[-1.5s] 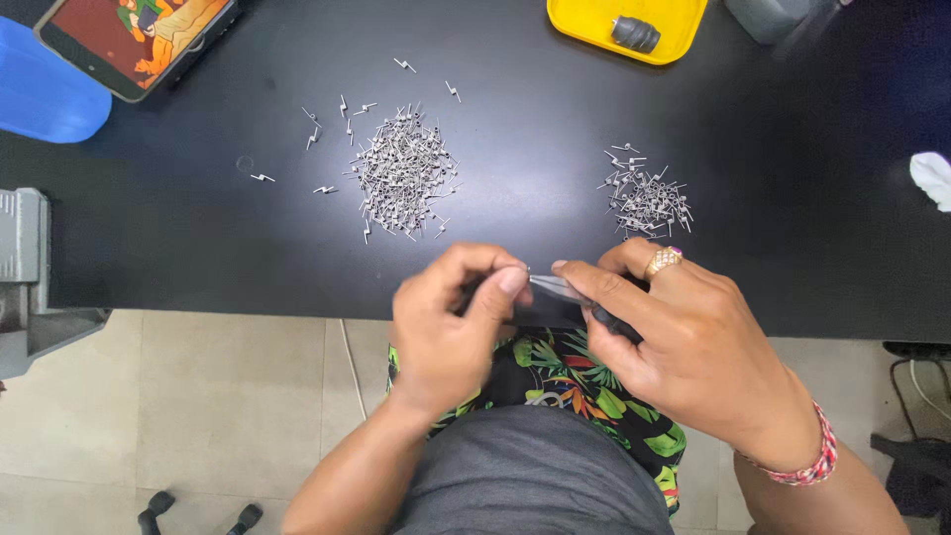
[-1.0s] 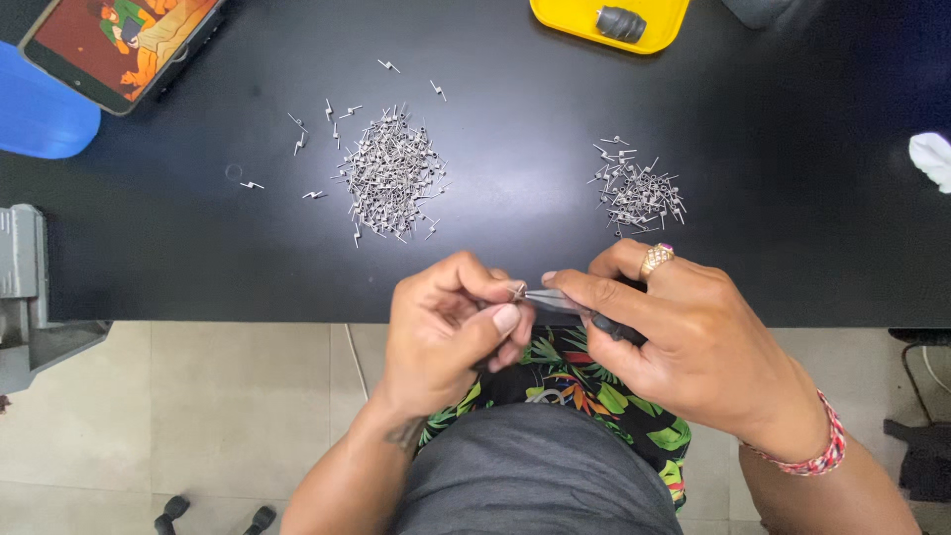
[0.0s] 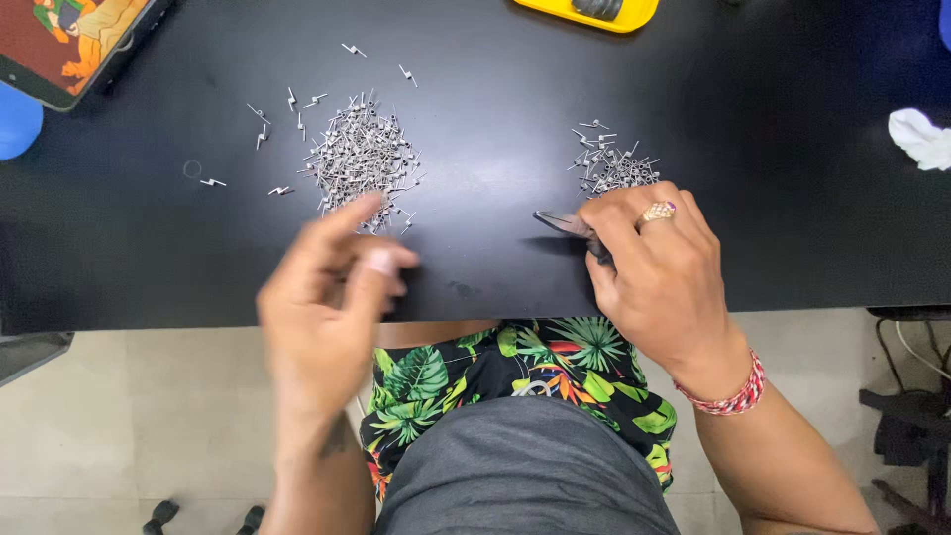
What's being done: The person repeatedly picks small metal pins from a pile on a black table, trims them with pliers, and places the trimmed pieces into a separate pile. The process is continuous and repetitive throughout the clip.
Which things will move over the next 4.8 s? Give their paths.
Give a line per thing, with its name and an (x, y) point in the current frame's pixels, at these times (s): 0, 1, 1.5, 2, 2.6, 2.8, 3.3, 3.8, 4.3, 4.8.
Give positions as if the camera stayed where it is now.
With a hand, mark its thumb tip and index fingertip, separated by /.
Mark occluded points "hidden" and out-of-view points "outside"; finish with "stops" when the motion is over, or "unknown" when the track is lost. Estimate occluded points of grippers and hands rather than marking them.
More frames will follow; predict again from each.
black-handled pliers: (585, 235) (606, 272) (557, 283) (561, 282) (559, 298) (562, 298) (582, 295) (561, 310) (667, 253) (636, 257)
black pin holder tool with yellowish tip: (354, 282) (471, 302) (458, 315) (449, 287) (453, 297) (453, 310) (465, 312) (445, 314) (360, 301) hidden
small coiled metal pin: hidden (524, 271) (489, 258) (486, 253) (489, 273) (492, 276) (493, 279) (497, 300) (405, 296) hidden
left hand: (382, 254)/(376, 202) (510, 282)/(516, 267) (473, 269)/(481, 264) (478, 269)/(478, 243) (492, 290)/(474, 270) (489, 295)/(479, 285) (487, 291)/(485, 263) (490, 306)/(487, 303) (394, 296)/(377, 274) (331, 217)/(334, 212)
right hand: (608, 241)/(590, 227) (575, 286)/(568, 253) (561, 278)/(528, 250) (564, 290)/(534, 254) (571, 306)/(528, 275) (570, 305)/(529, 277) (586, 298)/(548, 267) (565, 308)/(534, 275) (653, 257)/(656, 229) (638, 268)/(621, 239)

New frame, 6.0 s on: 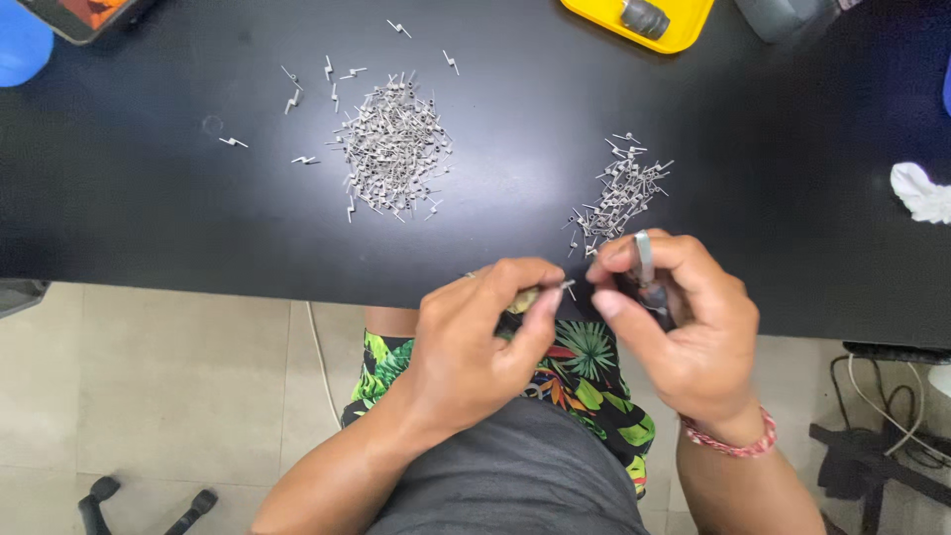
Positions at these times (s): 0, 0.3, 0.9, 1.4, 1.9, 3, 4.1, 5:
black-handled pliers: (648, 279) (604, 301) (596, 296) (597, 299) (595, 315) (611, 269) (633, 279) (580, 288)
black pin holder tool with yellowish tip: (517, 302) (488, 320) (490, 289) (485, 303) (474, 311) (340, 254) (517, 305) (485, 313)
small coiled metal pin: (569, 287) (525, 265) (532, 258) (533, 266) (536, 292) hidden hidden hidden
small coiled metal pin: hidden hidden hidden hidden hidden hidden (568, 289) (517, 260)
left hand: (553, 296)/(555, 280) (511, 272)/(520, 269) (528, 278)/(531, 253) (520, 282)/(520, 272) (528, 294)/(523, 289) (368, 223)/(335, 137) (550, 301)/(545, 272) (503, 269)/(509, 264)
right hand: (599, 293)/(614, 268) (603, 303)/(575, 270) (597, 306)/(573, 275) (605, 311)/(574, 275) (607, 313)/(571, 294) (612, 264)/(595, 254) (581, 287)/(598, 271) (585, 292)/(554, 255)

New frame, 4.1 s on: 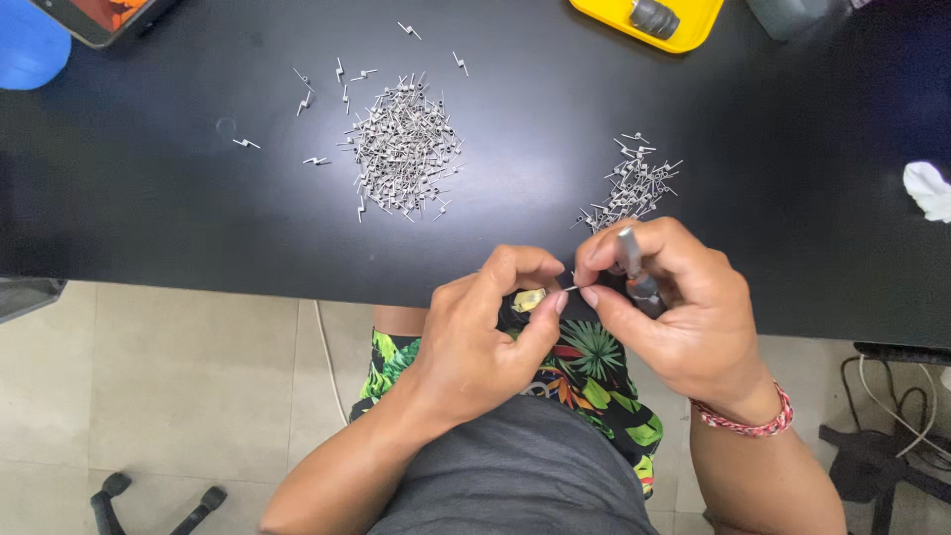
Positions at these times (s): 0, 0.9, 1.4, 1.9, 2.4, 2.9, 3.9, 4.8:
black-handled pliers: (639, 276) (586, 286) (584, 297) (590, 303) (611, 304) (582, 311) (622, 263) (623, 293)
black pin holder tool with yellowish tip: (523, 303) (491, 311) (475, 287) (480, 309) (488, 317) (458, 303) (459, 258) (497, 304)
small coiled metal pin: (574, 287) (523, 258) (517, 266) (526, 273) (518, 277) (516, 296) hidden hidden
left hand: (556, 298)/(551, 270) (509, 266)/(515, 262) (522, 280)/(504, 259) (517, 288)/(510, 283) (511, 288)/(514, 267) (511, 300)/(508, 295) (481, 261)/(486, 231) (522, 265)/(522, 258)
right hand: (587, 284)/(604, 268) (591, 290)/(560, 253) (592, 310)/(556, 272) (600, 312)/(559, 282) (620, 305)/(578, 271) (595, 306)/(557, 280) (627, 257)/(607, 249) (610, 295)/(591, 263)

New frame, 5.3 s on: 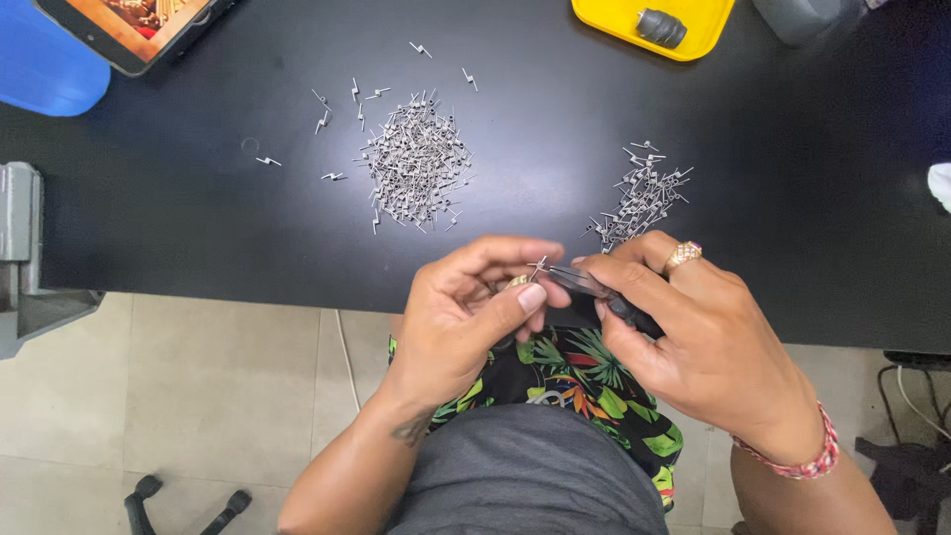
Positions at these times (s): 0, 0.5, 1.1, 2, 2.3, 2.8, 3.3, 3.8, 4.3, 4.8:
black-handled pliers: (609, 296) (596, 305) (602, 313) (597, 254) (587, 237) (641, 271) (614, 286) (603, 287) (603, 295) (603, 304)
black pin holder tool with yellowish tip: (508, 293) (482, 297) (496, 313) (349, 268) (479, 272) (524, 300) (505, 302) (509, 285) (495, 287) (496, 299)
small coiled metal pin: hidden hidden hidden hidden hidden (574, 280) (533, 247) (540, 255) (536, 259) (536, 276)
left hand: (539, 292)/(555, 253) (523, 272)/(524, 275) (529, 304)/(509, 305) (389, 229)/(364, 162) (498, 278)/(503, 238) (557, 290)/(565, 283) (523, 261)/(522, 258) (539, 285)/(555, 234) (526, 277)/(519, 256) (536, 298)/(523, 283)
right hand: (608, 302)/(584, 274) (599, 318)/(576, 285) (613, 317)/(569, 296) (613, 248)/(591, 242) (605, 242)/(576, 229) (587, 275)/(609, 273) (612, 288)/(585, 255) (604, 295)/(572, 268) (602, 308)/(579, 272) (607, 316)/(569, 287)

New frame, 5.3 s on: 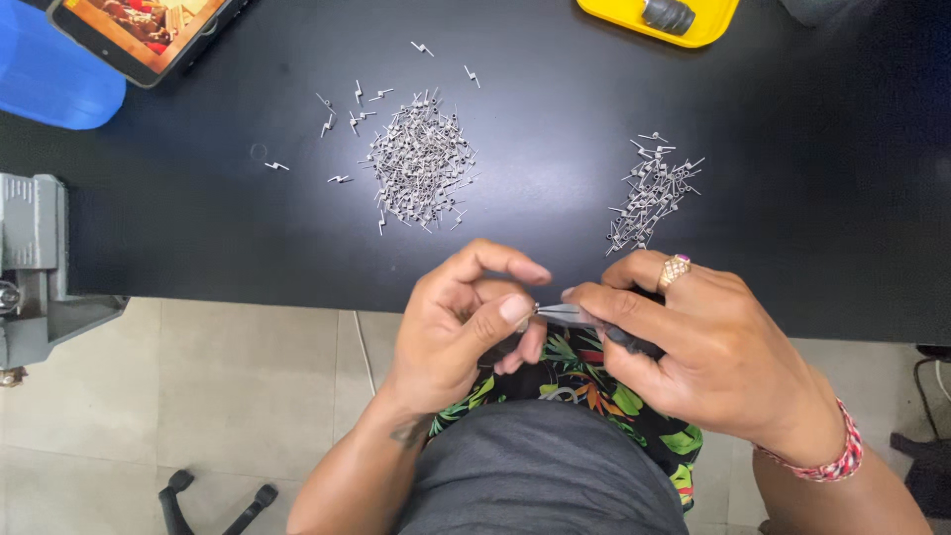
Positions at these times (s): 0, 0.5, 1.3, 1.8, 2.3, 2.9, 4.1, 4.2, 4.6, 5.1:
black-handled pliers: (602, 325) (664, 292) (597, 241) (638, 261) (601, 283) (589, 300) (658, 230) (628, 217) (613, 213) (619, 256)
black pin holder tool with yellowish tip: (502, 337) (468, 317) (483, 288) (528, 298) (494, 312) (492, 311) (355, 269) (340, 264) (476, 279) (514, 295)
small coiled metal pin: hidden hidden hidden (572, 276) (526, 257) (524, 275) hidden hidden hidden hidden
left hand: (523, 302)/(535, 281) (485, 277)/(494, 267) (509, 279)/(521, 240) (561, 292)/(556, 252) (513, 266)/(521, 258) (511, 264)/(514, 278) (394, 233)/(354, 156) (366, 233)/(329, 153) (499, 272)/(505, 244) (544, 285)/(535, 270)
right hand: (608, 320)/(575, 303) (651, 289)/(632, 272) (611, 240)/(585, 226) (583, 275)/(604, 260) (601, 284)/(570, 251) (596, 308)/(554, 279) (658, 232)/(645, 221) (636, 223)/(622, 206) (598, 207)/(592, 205) (572, 268)/(582, 251)

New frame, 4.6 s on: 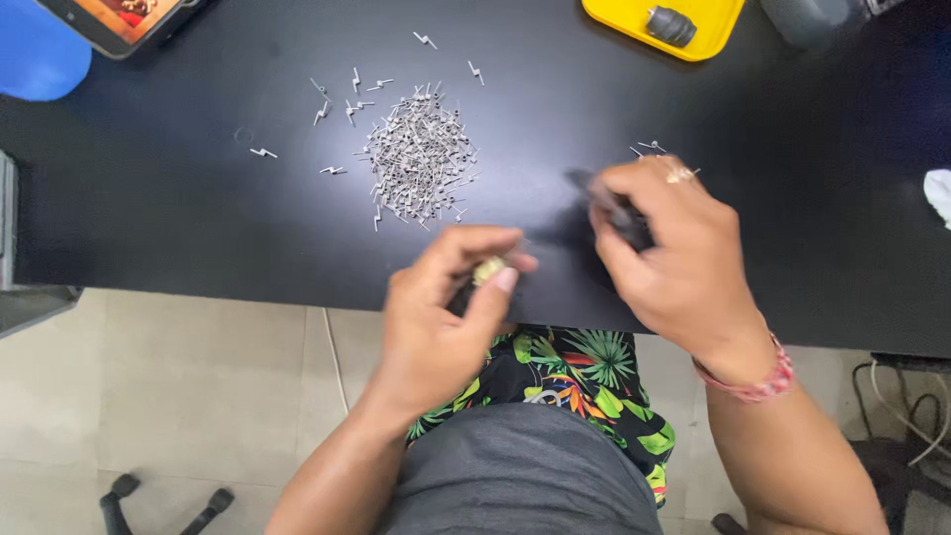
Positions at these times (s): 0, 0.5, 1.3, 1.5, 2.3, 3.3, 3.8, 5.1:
black-handled pliers: (621, 215) (630, 259) (600, 283) (596, 291) (600, 305) (634, 333) (631, 223) (658, 254)
black pin holder tool with yellowish tip: (483, 276) (523, 294) (497, 312) (482, 293) (506, 322) (458, 338) (319, 243) (526, 303)
small coiled metal pin: hidden (568, 269) (531, 257) (533, 264) (534, 284) (499, 353) hidden hidden
left hand: (506, 270)/(515, 242) (554, 285)/(546, 269) (522, 270)/(528, 249) (518, 255)/(522, 271) (523, 289)/(525, 286) (494, 347)/(491, 325) (351, 186)/(347, 181) (575, 290)/(566, 278)
right hand: (606, 208)/(602, 206) (581, 269)/(593, 251) (600, 288)/(569, 256) (599, 294)/(561, 268) (608, 306)/(570, 286) (623, 320)/(609, 300) (639, 232)/(628, 212) (596, 278)/(623, 267)

